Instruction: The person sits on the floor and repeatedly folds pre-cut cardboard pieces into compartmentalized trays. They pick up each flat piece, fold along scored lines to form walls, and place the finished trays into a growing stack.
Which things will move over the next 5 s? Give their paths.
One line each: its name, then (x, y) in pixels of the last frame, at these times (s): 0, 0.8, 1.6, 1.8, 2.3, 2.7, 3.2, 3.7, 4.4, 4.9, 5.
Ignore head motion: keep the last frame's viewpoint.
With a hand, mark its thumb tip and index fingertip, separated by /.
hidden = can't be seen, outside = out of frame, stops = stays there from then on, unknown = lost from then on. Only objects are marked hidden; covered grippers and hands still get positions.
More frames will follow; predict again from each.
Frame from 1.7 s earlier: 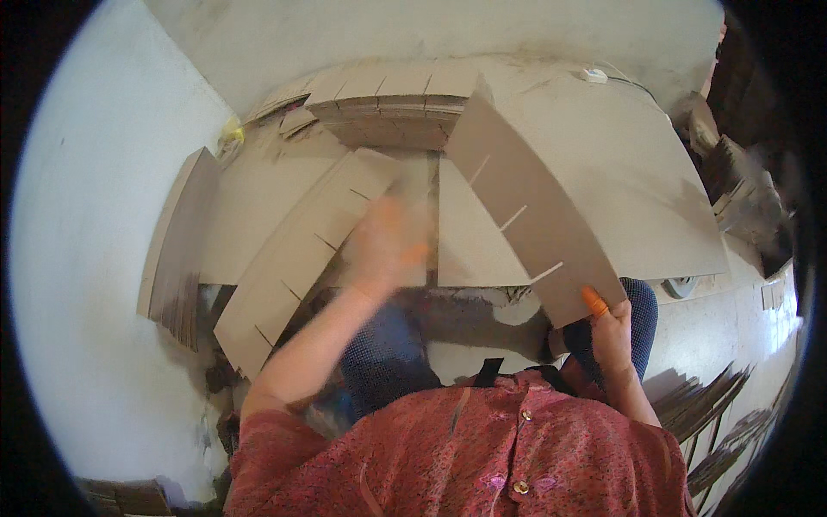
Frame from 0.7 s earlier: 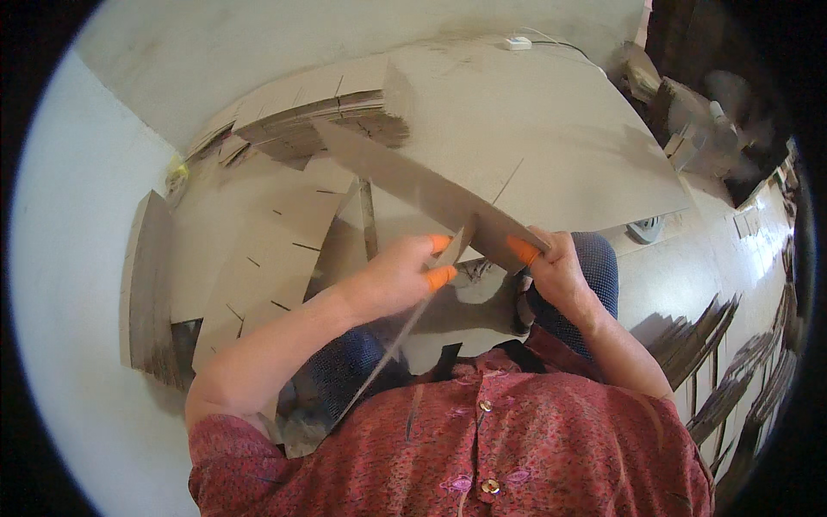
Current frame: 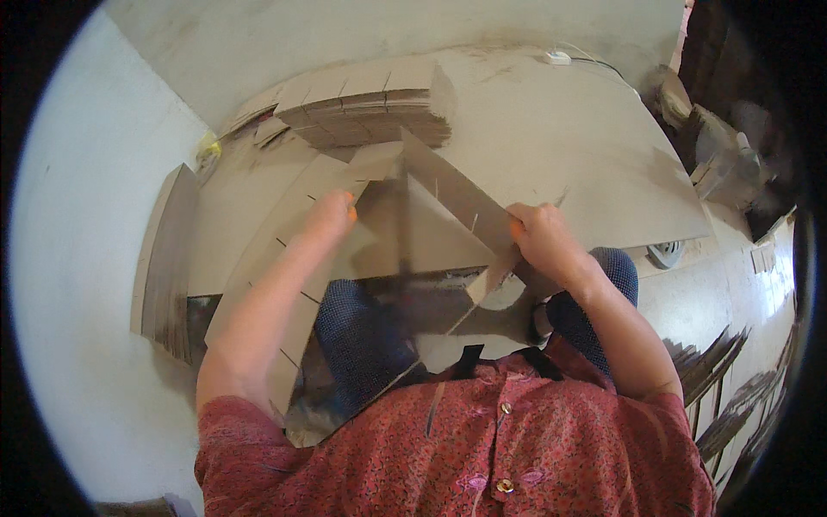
short slotted cardboard strip: (468, 209) (464, 222) (454, 207) (475, 222) (530, 171) (554, 139) (569, 143) (580, 151) (594, 162) (599, 173) (595, 170)
long slotted cardboard strip: (472, 304) (461, 333) (452, 337) (467, 333) (511, 278) (539, 234) (539, 238) (539, 238) (539, 242) (552, 263) (544, 263)
long slotted cardboard strip: (297, 265) (415, 298) (417, 290) (434, 291) (465, 258) (511, 210) (507, 213) (507, 213) (506, 218) (526, 226) (518, 225)
long slotted cardboard strip: hidden (271, 257) (320, 286) (357, 287) (424, 234) (480, 199) (477, 197) (477, 197) (463, 197) (472, 197) (459, 199)
short slotted cardboard strip: (355, 80) (355, 80) (355, 80) (355, 80) (355, 80) (354, 81) (348, 79) (571, 100) (557, 170) (552, 178) (552, 176)
left hand: (346, 214)/(341, 211) (338, 225)/(308, 202) (375, 200)/(364, 205) (419, 208)/(411, 207) (394, 114)/(376, 81) (384, 86)/(389, 79) (373, 74)/(380, 66) (483, 201)/(475, 174) (449, 209)/(449, 189) (529, 223)/(523, 193) (519, 215)/(509, 190)
right hand: (512, 227)/(508, 210) (516, 253)/(499, 205) (522, 254)/(503, 214) (530, 256)/(512, 219) (571, 184)/(553, 157) (580, 140)/(578, 111) (566, 165)/(556, 153) (646, 201)/(640, 174) (621, 241)/(616, 235) (607, 251)/(605, 242) (606, 251)/(604, 242)

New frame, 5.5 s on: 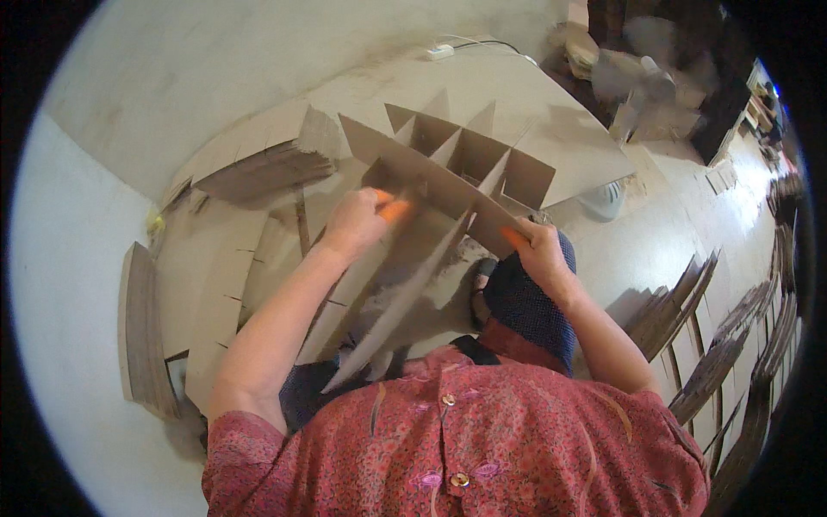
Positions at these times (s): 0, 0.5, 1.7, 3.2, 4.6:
short slotted cardboard strip: (472, 153) (469, 157) hidden (418, 125) (438, 100)
long slotted cardboard strip: (433, 265) (444, 258) (391, 257) (391, 257) (451, 194)
long slotted cardboard strip: (394, 226) (391, 237) (335, 257) (335, 257) (393, 179)
long slotted cardboard strip: (346, 226) (350, 222) (289, 239) (315, 233) (354, 170)
short slotted cardboard strip: (433, 181) (427, 198) hidden (400, 167) (426, 138)
short slotted cardboard strip: (248, 140) (248, 140) (352, 150) (381, 205) (408, 182)
left hand: (398, 204)/(383, 199) (358, 197)/(347, 200) (312, 185)/(293, 159) (296, 206)/(298, 203) (284, 153)/(268, 132)
right hand: (510, 234)/(508, 217) (514, 238)/(489, 205) (446, 155)/(437, 151) (476, 225)/(471, 220) (480, 203)/(449, 174)

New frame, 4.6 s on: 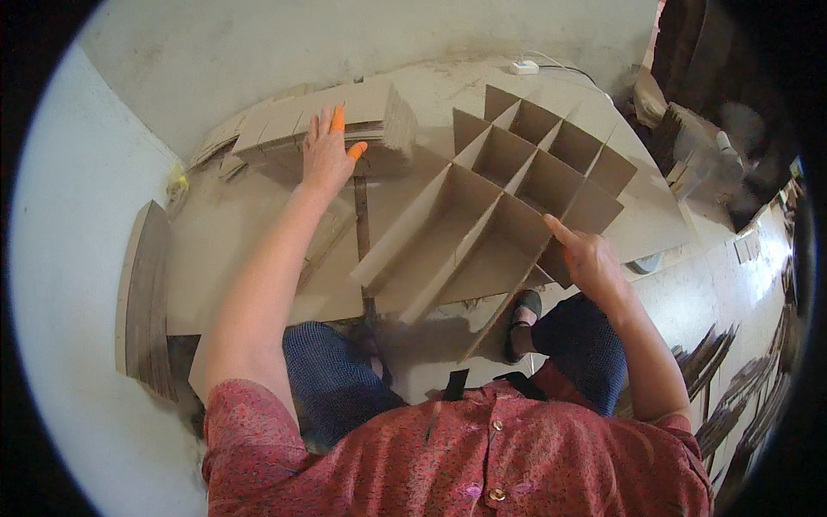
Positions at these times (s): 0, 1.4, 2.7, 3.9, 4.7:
short slotted cardboard strip: (558, 134) (547, 129) (555, 135) (557, 131) (661, 161)
long slotted cardboard strip: (549, 239) (529, 253) (544, 237) (539, 231) (636, 250)
long slotted cardboard strip: (491, 207) (459, 236) (492, 196) (486, 190) (622, 225)
long slotted cardboard strip: (439, 181) (396, 215) (443, 171) (438, 162) (605, 199)
short slotted cardboard strip: (534, 171) (528, 156) (531, 165) (529, 161) (640, 166)
short slotted cardboard strip: (504, 213) (505, 177) (503, 204) (490, 205) (619, 185)
short slotted cardboard strip: (310, 116) (445, 209) (431, 265) (432, 259) (612, 341)
left hand: (357, 141)/(341, 111) (375, 161)/(357, 136) (436, 274)/(425, 250) (376, 226)/(370, 211) (476, 334)/(486, 290)
right hand: (570, 253)/(549, 216) (584, 272)/(582, 260) (555, 305)/(559, 255) (531, 276)/(545, 225) (593, 306)/(614, 252)

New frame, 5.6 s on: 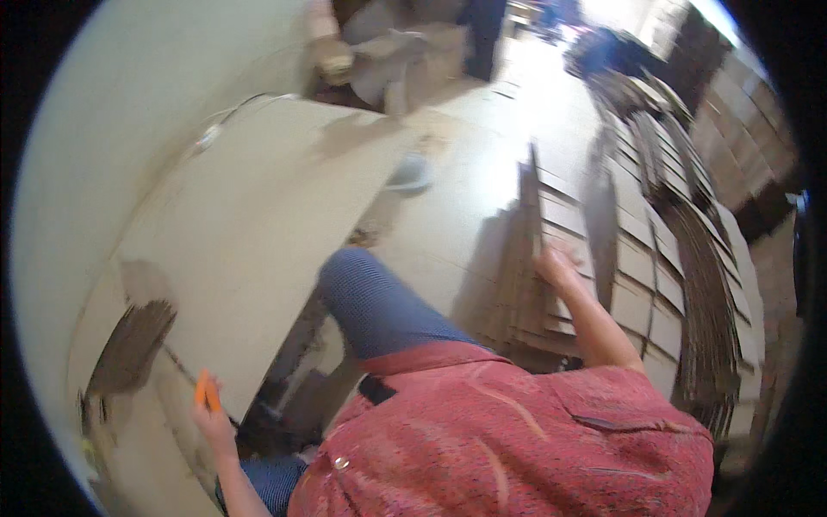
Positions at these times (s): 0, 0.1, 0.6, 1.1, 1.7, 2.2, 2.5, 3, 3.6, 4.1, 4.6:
short slotted cardboard strip: (558, 239) (563, 233) (565, 237) (569, 240) (574, 237) (575, 234) (575, 234) hidden hidden hidden hidden
long slotted cardboard strip: (558, 252) (554, 251) (547, 253) (560, 244) (561, 235) (544, 231) (544, 231) hidden hidden hidden hidden
long slotted cardboard strip: (558, 252) (554, 251) (547, 253) (560, 244) (561, 235) (544, 231) (544, 231) hidden hidden hidden hidden
long slotted cardboard strip: (558, 252) (554, 251) (547, 253) (560, 244) (561, 235) (544, 231) (544, 231) hidden hidden hidden hidden
short slotted cardboard strip: (558, 246) (564, 240) (566, 243) (569, 246) (573, 243) (574, 240) (574, 240) hidden hidden hidden hidden
short slotted cardboard strip: (558, 258) (557, 256) (553, 259) (562, 256) (563, 247) (548, 242) (548, 242) hidden hidden hidden hidden
short slotted cardboard strip: (561, 274) (561, 269) (557, 272) (565, 271) (565, 263) (550, 257) (550, 257) hidden hidden hidden hidden
short slotted cardboard strip: (101, 323) (101, 323) (101, 323) (100, 310) (98, 308) (97, 304) (88, 329) (200, 329) (189, 353) (178, 352) (198, 362)
long slotted cardboard strip: (185, 498) (185, 498) (185, 498) (185, 498) (185, 498) (185, 498) (185, 498) (185, 498) (173, 491) (229, 442) (236, 417)
left hand: (213, 383)/(207, 368) (184, 374)/(173, 359) (129, 317)/(114, 298) (115, 312)/(111, 295) (112, 315)/(108, 299) (111, 315)/(108, 300) (99, 317)/(94, 298) (257, 389)/(242, 366) (163, 420)/(159, 418) (243, 387)/(235, 369) (240, 376)/(238, 365)
right hand: (541, 259)/(552, 250) (541, 259)/(554, 254) (544, 259)/(553, 248) (549, 254)/(566, 246) (553, 248)/(577, 235) (546, 239)/(576, 222) (499, 217)/(520, 191) (288, 307)/(282, 313) (304, 328)/(295, 328) (274, 324)/(270, 323) (280, 335)/(277, 328)

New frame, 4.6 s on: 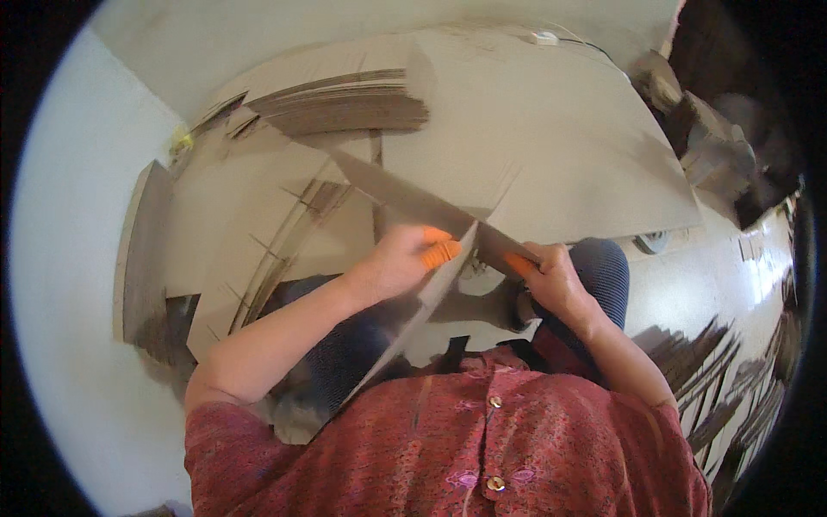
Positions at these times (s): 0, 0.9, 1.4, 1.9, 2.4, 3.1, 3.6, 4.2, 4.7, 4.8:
short slotted cardboard strip: (433, 209) (404, 202) (417, 187) (441, 203) (432, 199) (526, 161) (556, 121) (583, 135) (608, 149) (608, 154)
long slotted cardboard strip: (433, 291) (427, 319) (430, 322) (442, 330) (445, 331) (498, 284) (532, 227) (501, 257) (516, 241) (517, 238)
long slotted cardboard strip: (246, 246) (252, 267) (360, 297) (403, 280) (405, 291) (458, 253) (507, 198) (477, 233) (486, 205) (486, 209)
long slotted cardboard strip: hidden hidden (248, 249) (248, 249) (266, 264) (416, 233) (482, 182) (457, 216) (454, 188) (451, 191)
short slotted cardboard strip: (329, 65) (329, 65) (329, 65) (329, 65) (329, 65) (329, 65) (326, 68) (542, 81) (563, 155) (558, 155)
left hand: (450, 254)/(450, 242) (299, 205)/(289, 205) (411, 227)/(401, 229) (352, 200)/(335, 181) (303, 189)/(295, 195) (389, 125)/(371, 96) (374, 83)/(366, 68) (502, 190)/(506, 156) (410, 204)/(413, 190) (406, 205)/(408, 193)
right hand: (516, 260)/(516, 252) (497, 238)/(486, 221) (512, 230)/(501, 211) (509, 235)/(487, 194) (514, 240)/(491, 199) (561, 187)/(542, 155) (583, 134)/(572, 107) (625, 154)/(612, 138) (640, 226)/(634, 213) (637, 232)/(630, 219)

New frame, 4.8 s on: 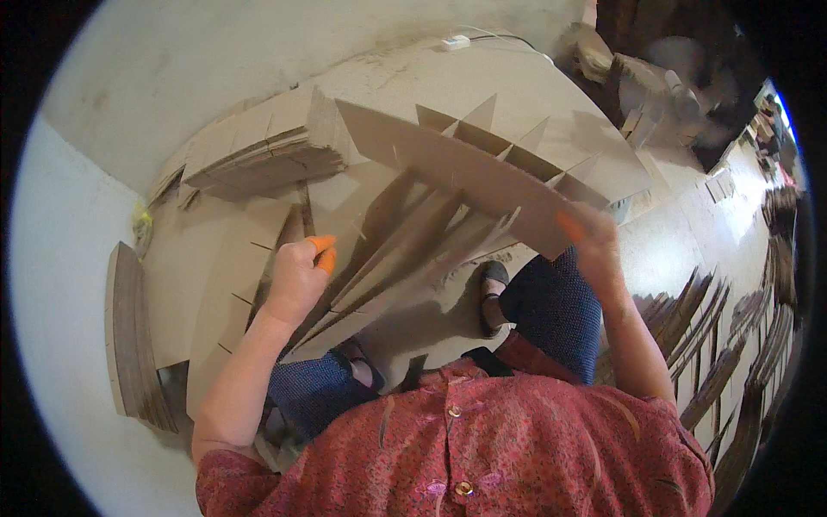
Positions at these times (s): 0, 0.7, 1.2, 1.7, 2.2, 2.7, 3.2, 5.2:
short slotted cardboard strip: (510, 155) (520, 164) (521, 162) (513, 146) (476, 118) stops
long slotted cardboard strip: (446, 258) (467, 253) (467, 263) (481, 254) (481, 224) (436, 290) (436, 290) (482, 224)
long slotted cardboard strip: (407, 239) (424, 231) (424, 229) (415, 226) (420, 198) (379, 295) (379, 295) (415, 211)
long slotted cardboard strip: (366, 233) (373, 222) (380, 214) (370, 216) (366, 184) (336, 225) (336, 225) (361, 201)
short slotted cardboard strip: (459, 172) (463, 175) (467, 187) (464, 184) (456, 161) (456, 160) (457, 158) (463, 159)
short slotted cardboard strip: (248, 129) (248, 129) (248, 129) (248, 129) (252, 132) (420, 145) (420, 189) (430, 208)
left hand: (332, 253)/(332, 241) (422, 224)/(413, 212) (390, 190)/(377, 182) (350, 158)/(331, 146) (284, 131)/(281, 123) (428, 216)/(447, 190) (337, 154)/(333, 145) (349, 204)/(342, 205)
right hand: (565, 224)/(555, 212) (545, 250)/(541, 240) (547, 252)/(544, 246) (545, 227)/(541, 221) (527, 192)/(529, 183) (522, 174)/(507, 164) (522, 245)/(516, 236) (514, 239)/(485, 209)

